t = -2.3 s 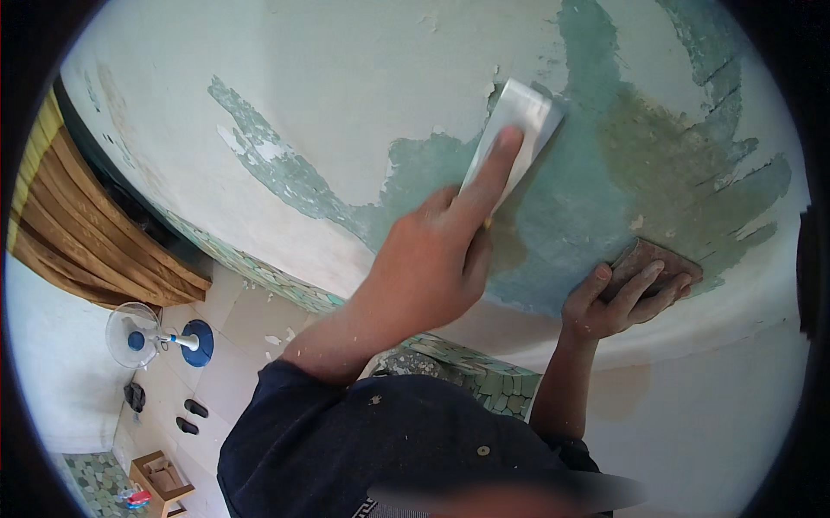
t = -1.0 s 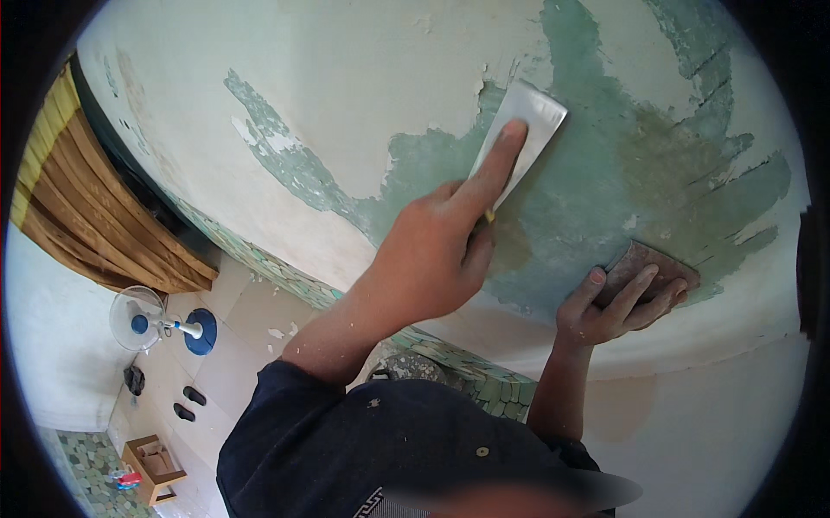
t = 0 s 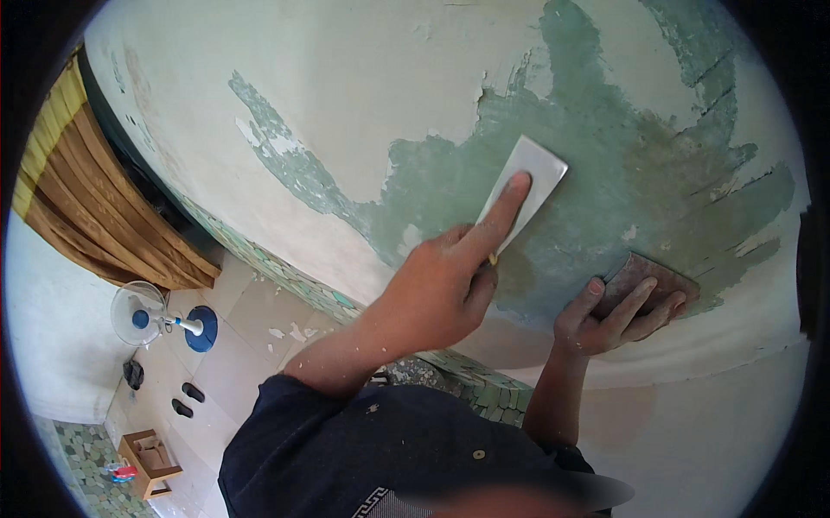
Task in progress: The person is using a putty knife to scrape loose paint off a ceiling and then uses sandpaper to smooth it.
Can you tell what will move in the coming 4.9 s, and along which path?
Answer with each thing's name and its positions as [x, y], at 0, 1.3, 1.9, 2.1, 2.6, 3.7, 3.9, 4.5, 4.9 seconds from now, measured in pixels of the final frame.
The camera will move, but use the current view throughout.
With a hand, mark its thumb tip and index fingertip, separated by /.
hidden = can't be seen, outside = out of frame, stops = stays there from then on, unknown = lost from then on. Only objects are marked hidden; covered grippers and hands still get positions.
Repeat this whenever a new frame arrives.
metal putty knife with black and yellow handle: [508, 211] [524, 206] [535, 167] [524, 195] [532, 160] [492, 196] [508, 136] [522, 137] [529, 120]
left hand: [481, 263]/[509, 166] [492, 262]/[531, 156] [495, 241]/[532, 130] [490, 250]/[528, 145] [496, 226]/[535, 113] [466, 254]/[500, 152] [478, 212]/[513, 93] [492, 217]/[519, 96] [496, 202]/[526, 65]

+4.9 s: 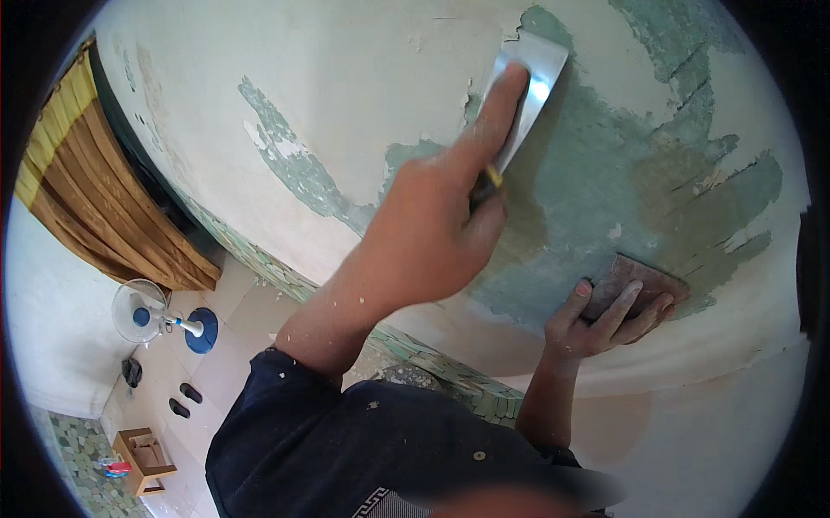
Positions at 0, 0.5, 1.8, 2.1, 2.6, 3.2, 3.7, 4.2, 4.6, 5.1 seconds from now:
metal putty knife with black and yellow handle: [511, 122] [496, 123] [481, 81] [475, 55] [464, 212] [452, 212] [438, 219] [430, 204] [423, 209] [427, 184]
left hand: [483, 202]/[506, 69] [476, 193]/[487, 70] [464, 151]/[477, 30] [457, 140]/[467, 17] [448, 262]/[456, 177] [439, 266]/[446, 180] [423, 264]/[432, 180] [416, 249]/[426, 163] [413, 253]/[419, 168] [413, 231]/[429, 139]

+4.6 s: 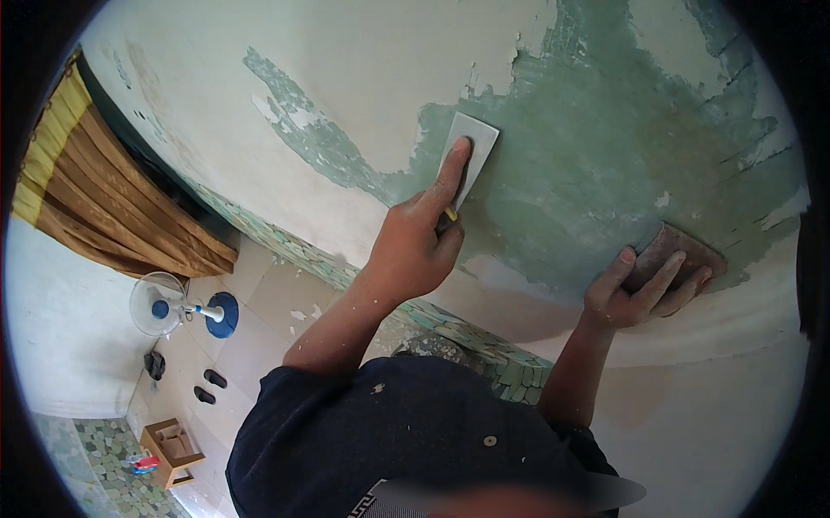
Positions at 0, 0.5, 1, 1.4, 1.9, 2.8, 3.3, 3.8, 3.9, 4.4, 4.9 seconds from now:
metal putty knife with black and yellow handle: [460, 174] [466, 147] [490, 156] [490, 145] [496, 123] [496, 124] [495, 132] [491, 170] [490, 181] [473, 139] [475, 136]
left hand: [450, 220]/[456, 130] [450, 197]/[468, 99] [463, 216]/[485, 119] [466, 203]/[488, 105] [477, 192]/[492, 84] [480, 202]/[487, 89] [475, 203]/[491, 90] [475, 229]/[486, 127] [471, 234]/[482, 136] [457, 201]/[467, 96] [456, 199]/[469, 98]

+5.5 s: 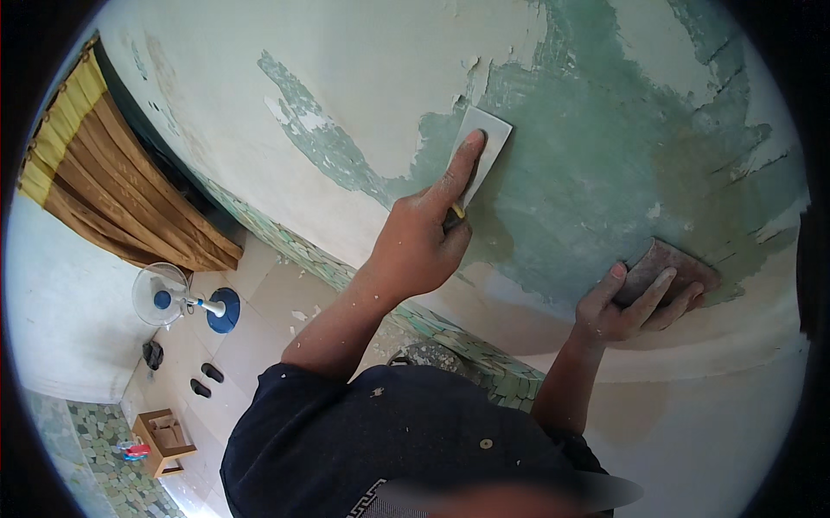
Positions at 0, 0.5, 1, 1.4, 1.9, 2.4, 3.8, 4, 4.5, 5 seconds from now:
metal putty knife with black and yellow handle: [471, 167] [466, 181] [476, 158] [474, 172] [459, 153] [474, 201] [474, 319] [471, 317] [462, 311] [438, 332]
folded reddish-brown sandpaper: [664, 276] [663, 275] [662, 274] [663, 278] [662, 275] [646, 303] [500, 354] [489, 357] [504, 351] [519, 363]
left hand: [454, 217]/[473, 121] [455, 229]/[465, 139] [459, 211]/[471, 114] [461, 224]/[472, 127] [455, 205]/[458, 104] [469, 247]/[469, 161] [481, 346]/[466, 323] [471, 345]/[468, 322] [466, 335]/[460, 325] [448, 347]/[441, 347]
right hand: [623, 264]/[676, 264] [620, 264]/[673, 264] [621, 265]/[671, 265] [620, 264]/[671, 265] [615, 259]/[667, 261] [599, 285]/[680, 292] [486, 359]/[534, 331] [497, 359]/[519, 343] [515, 354]/[520, 344] [530, 364]/[532, 355]

